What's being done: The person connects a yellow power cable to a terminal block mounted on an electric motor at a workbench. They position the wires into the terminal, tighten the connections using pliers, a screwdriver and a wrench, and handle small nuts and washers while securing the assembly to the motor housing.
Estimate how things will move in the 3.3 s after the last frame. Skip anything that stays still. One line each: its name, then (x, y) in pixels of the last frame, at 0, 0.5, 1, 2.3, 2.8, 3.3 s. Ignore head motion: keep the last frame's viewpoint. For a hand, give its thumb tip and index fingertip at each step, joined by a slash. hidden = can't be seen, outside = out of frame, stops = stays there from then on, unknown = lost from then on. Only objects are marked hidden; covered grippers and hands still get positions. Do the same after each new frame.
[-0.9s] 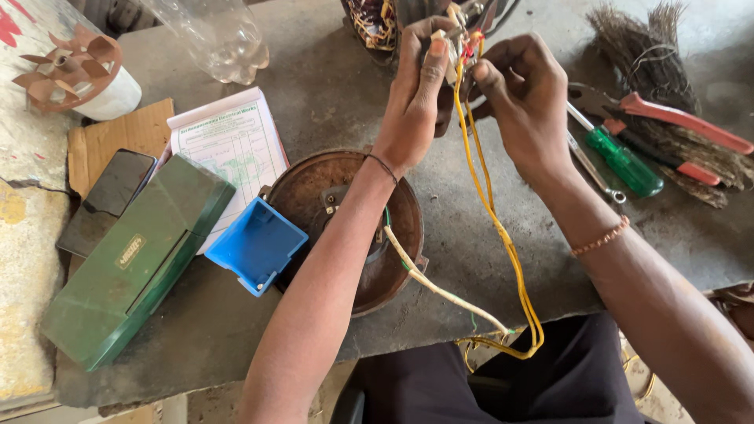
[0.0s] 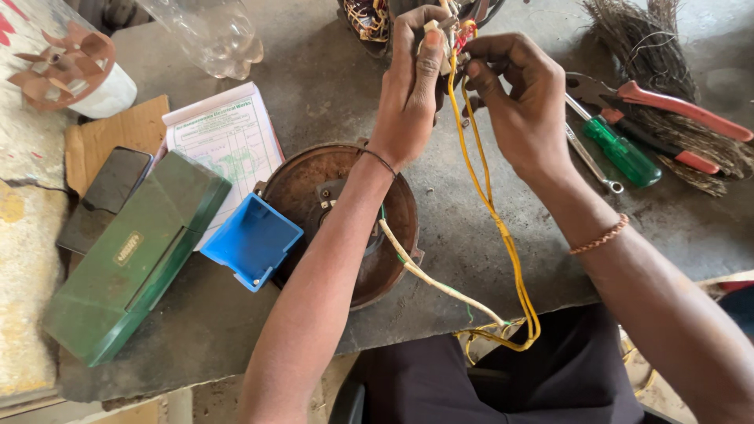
left hand: (432, 39)/(442, 25) (431, 39)/(443, 24) (435, 36)/(445, 21) (423, 40)/(440, 35) (418, 60)/(435, 59) (426, 34)/(446, 29)

